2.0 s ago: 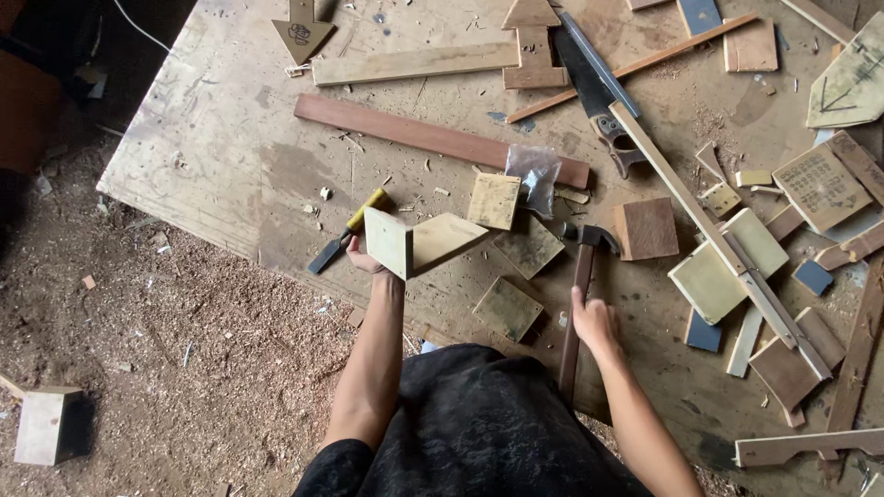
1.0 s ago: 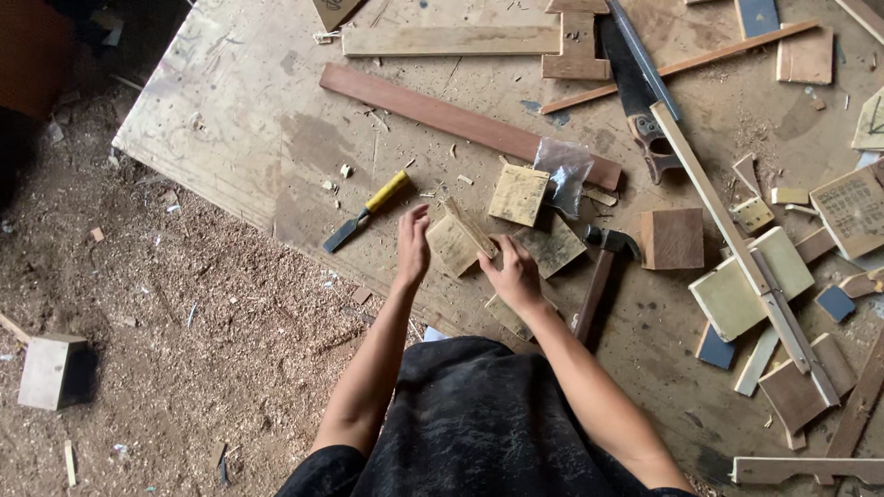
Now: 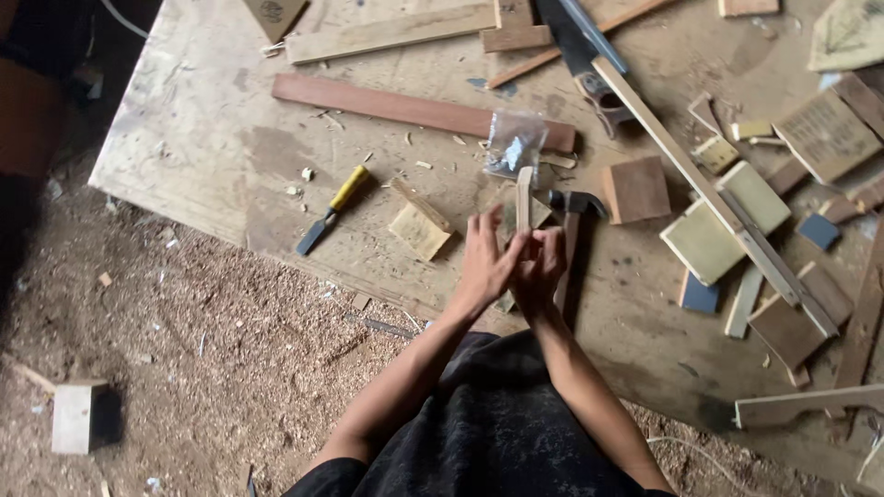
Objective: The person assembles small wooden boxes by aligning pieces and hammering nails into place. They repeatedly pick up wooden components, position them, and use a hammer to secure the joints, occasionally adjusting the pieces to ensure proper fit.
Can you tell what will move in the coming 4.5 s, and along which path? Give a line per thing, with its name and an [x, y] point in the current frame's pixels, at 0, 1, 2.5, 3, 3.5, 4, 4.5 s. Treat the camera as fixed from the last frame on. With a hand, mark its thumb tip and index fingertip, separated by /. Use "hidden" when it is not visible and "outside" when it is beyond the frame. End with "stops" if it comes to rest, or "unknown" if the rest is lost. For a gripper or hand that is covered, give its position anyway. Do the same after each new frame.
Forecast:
claw hammer with wooden handle: [569, 248] [569, 248] [631, 186] [572, 229] [594, 209] [599, 213] [595, 218]
small square pale wooden board: [525, 204] [519, 235] [513, 211] [505, 205] [507, 206] [501, 194] [505, 195]
left hand: [518, 231]/[502, 208] [506, 246]/[510, 232] [513, 251]/[512, 217] [511, 249]/[514, 215] [499, 248]/[505, 213] [491, 228]/[506, 208] [493, 230]/[511, 211]
right hand: [514, 234]/[528, 233] [555, 273]/[580, 262] [619, 197]/[618, 210] [569, 232]/[572, 251] [589, 219]/[590, 235] [600, 226]/[604, 244] [596, 234]/[601, 248]

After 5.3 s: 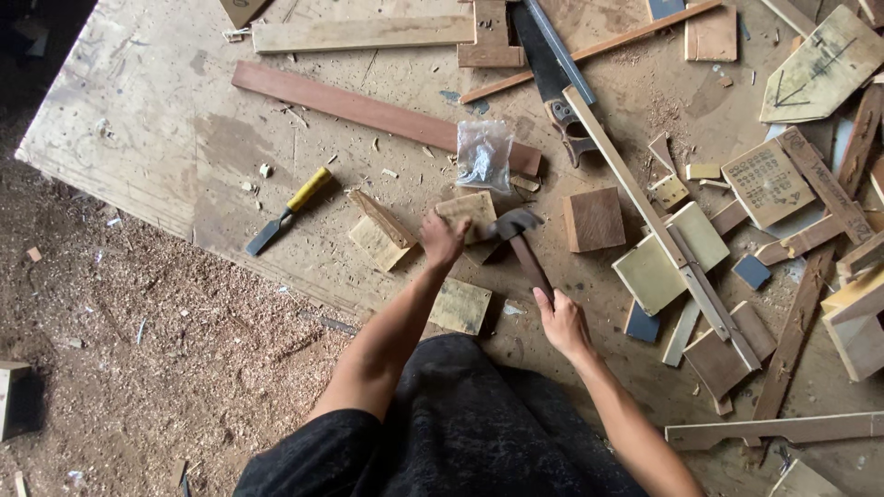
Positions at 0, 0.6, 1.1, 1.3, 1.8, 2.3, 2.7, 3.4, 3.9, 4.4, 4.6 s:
claw hammer with wooden handle: [533, 271] [556, 278] [549, 272] [562, 280] [538, 296] [550, 267] [624, 265] [591, 271] [589, 271] [571, 267] [569, 273]
small square pale wooden board: [467, 217] [488, 192] [486, 190] [476, 204] [480, 189] [484, 188] [471, 207] [472, 195] [472, 198] [469, 209] [474, 224]
left hand: [467, 216]/[442, 210] [478, 182]/[465, 188] [469, 189]/[456, 181] [469, 191]/[454, 185] [466, 182]/[455, 181] [471, 193]/[458, 190] [456, 197]/[451, 200] [456, 189]/[451, 187] [457, 191]/[446, 188] [449, 214]/[450, 218] [466, 217]/[478, 228]
right hand: [538, 291]/[546, 307] [555, 302]/[555, 307] [547, 303]/[551, 313] [563, 304]/[569, 321] [539, 315]/[540, 327] [550, 297]/[551, 307] [600, 301]/[596, 302] [577, 298]/[569, 308] [578, 305]/[578, 313] [565, 291]/[567, 310] [574, 295]/[580, 309]

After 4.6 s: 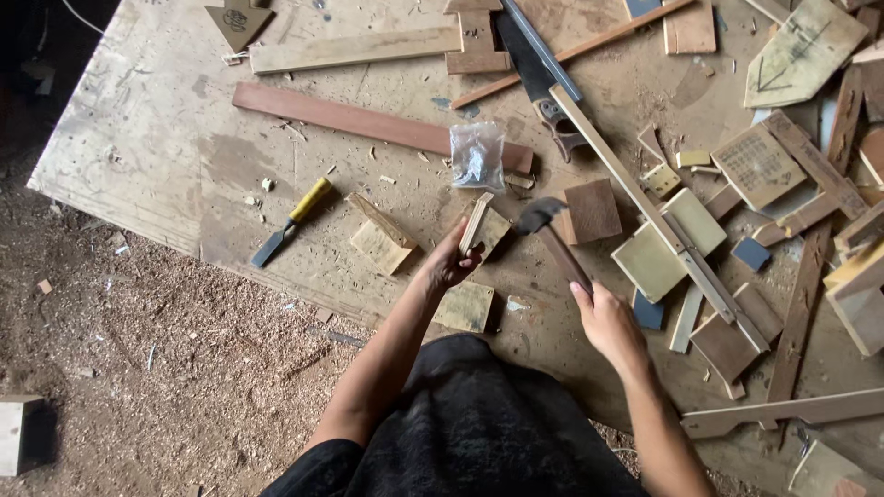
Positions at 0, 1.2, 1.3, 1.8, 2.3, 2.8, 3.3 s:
claw hammer with wooden handle: [570, 266] [568, 302] [561, 306] [536, 345] [536, 333] [564, 263] [559, 274]
small square pale wooden board: [475, 225] [492, 251] [494, 254] [483, 291] [481, 284] [445, 283] [450, 283]
left hand: [467, 218]/[478, 229] [493, 272]/[482, 243] [495, 278]/[486, 241] [476, 313]/[472, 277] [477, 311]/[476, 293] [442, 281]/[468, 295] [449, 285]/[460, 288]
right hand: [576, 288]/[583, 303] [568, 319]/[587, 331] [576, 332]/[581, 328] [537, 369]/[558, 376] [542, 362]/[562, 373] [548, 286]/[555, 300] [559, 293]/[571, 289]

